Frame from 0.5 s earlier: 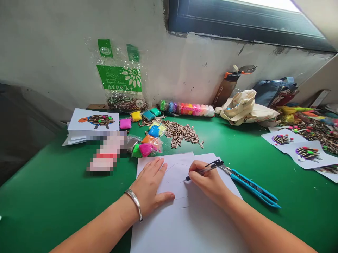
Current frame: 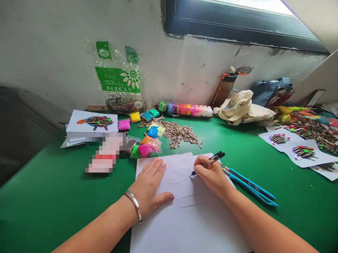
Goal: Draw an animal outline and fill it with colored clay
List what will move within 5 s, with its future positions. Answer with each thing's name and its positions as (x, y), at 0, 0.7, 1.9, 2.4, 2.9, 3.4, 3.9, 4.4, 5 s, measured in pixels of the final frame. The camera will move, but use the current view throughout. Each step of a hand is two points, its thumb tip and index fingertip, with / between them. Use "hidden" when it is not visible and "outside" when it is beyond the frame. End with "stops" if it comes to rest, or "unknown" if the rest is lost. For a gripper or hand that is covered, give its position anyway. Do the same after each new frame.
black pen: (208, 163) (209, 159) (210, 159) (210, 159) (212, 159) (201, 177) (201, 176) stops
right hand: (199, 169)/(199, 173) (199, 164)/(200, 169) (199, 163)/(200, 168) (199, 163)/(200, 168) (198, 162)/(200, 166) (188, 179)/(187, 185) (187, 178)/(187, 183) (187, 179)/(187, 184) (187, 177)/(188, 182)

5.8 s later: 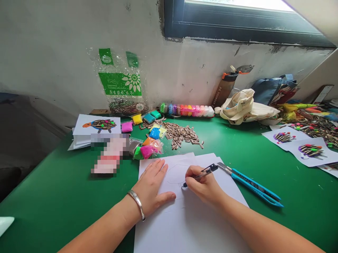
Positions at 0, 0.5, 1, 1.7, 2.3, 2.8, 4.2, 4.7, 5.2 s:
black pen: (201, 175) (201, 177) (201, 177) (206, 171) (209, 173) stops
right hand: (190, 180)/(190, 185) (189, 180)/(188, 186) (189, 182)/(190, 187) (194, 175)/(195, 181) (195, 175)/(196, 181) (196, 176)/(198, 182) (196, 174)/(198, 179) (197, 175)/(198, 180) (190, 171)/(190, 175)

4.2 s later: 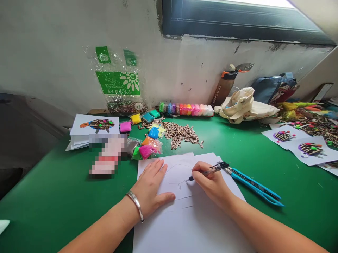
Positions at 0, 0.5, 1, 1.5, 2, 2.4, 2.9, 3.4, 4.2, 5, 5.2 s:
black pen: (208, 171) (208, 172) (209, 173) (191, 186) (198, 182) (189, 185) (188, 187) (185, 188) (184, 191) (190, 188) (191, 186)
left hand: (173, 195)/(168, 166) (173, 195)/(167, 166) (173, 196)/(167, 166) (171, 195)/(166, 165) (172, 197)/(169, 168) (167, 193)/(166, 171) (167, 192)/(166, 172) (167, 191)/(167, 172) (166, 192)/(167, 172) (170, 196)/(167, 171) (169, 196)/(167, 171)
right hand: (195, 174)/(197, 179) (196, 175)/(198, 180) (190, 171)/(189, 175) (175, 182)/(172, 184) (179, 177)/(177, 180) (173, 181)/(171, 183) (172, 183)/(170, 186) (170, 184)/(168, 186) (168, 188)/(166, 188) (175, 184)/(174, 190) (176, 183)/(175, 188)

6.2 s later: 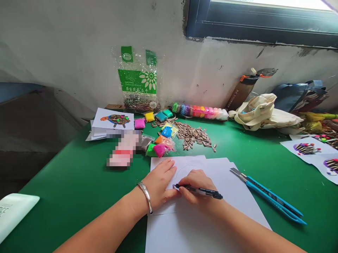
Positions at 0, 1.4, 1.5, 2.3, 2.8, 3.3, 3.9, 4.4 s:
black pen: (199, 190) (198, 187) (196, 188) (204, 182) (205, 182) (206, 180) (221, 159) (221, 158)
left hand: (179, 191)/(178, 170) (178, 192)/(180, 171) (178, 190)/(179, 170) (180, 193)/(178, 168) (180, 193)/(178, 169) (179, 192)/(178, 168) (176, 189)/(178, 168) (174, 185)/(180, 169)
right hand: (183, 187)/(181, 190) (183, 184)/(179, 186) (181, 185)/(178, 188) (189, 181)/(187, 185) (190, 181)/(187, 186) (191, 179)/(188, 184) (216, 152)/(211, 144) (217, 152)/(212, 144)

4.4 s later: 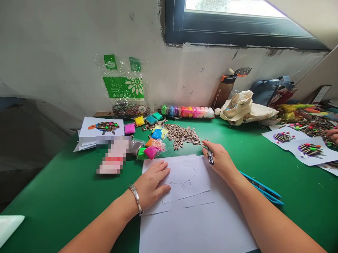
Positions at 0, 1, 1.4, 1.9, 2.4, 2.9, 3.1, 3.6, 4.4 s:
black pen: (209, 155) (204, 155) (203, 154) (205, 148) stops
bag of orange clay: (153, 143) (153, 143) (153, 143) (153, 143) (151, 142) (182, 164) (177, 170) (175, 166) (171, 165)
left hand: (166, 186)/(171, 169) (154, 163)/(155, 148) (157, 166)/(163, 156) (159, 168)/(163, 158) (159, 167)/(165, 156) (167, 166)/(162, 149) (187, 175)/(183, 167) (182, 168)/(178, 164) (176, 164)/(174, 161)
right hand: (205, 149)/(201, 142) (210, 154)/(200, 144) (206, 152)/(198, 145) (170, 141)/(170, 146) (156, 143)/(157, 141) (189, 163)/(186, 160) (184, 169)/(180, 161) (187, 160)/(185, 165) (187, 164)/(185, 165)

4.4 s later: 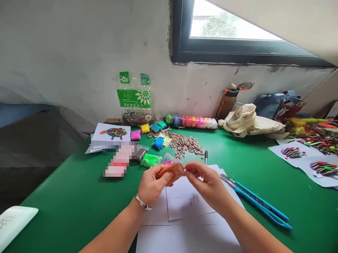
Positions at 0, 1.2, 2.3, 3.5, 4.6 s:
bag of orange clay: (172, 172) (172, 179) (172, 185) (172, 191) (173, 190)
left hand: (175, 172)/(174, 169) (180, 178)/(179, 189) (176, 175)/(176, 189) (178, 176)/(176, 190) (180, 176)/(176, 191)
right hand: (187, 173)/(185, 173) (186, 180)/(185, 186) (181, 184)/(175, 182) (183, 187)/(177, 189) (184, 194)/(185, 196)

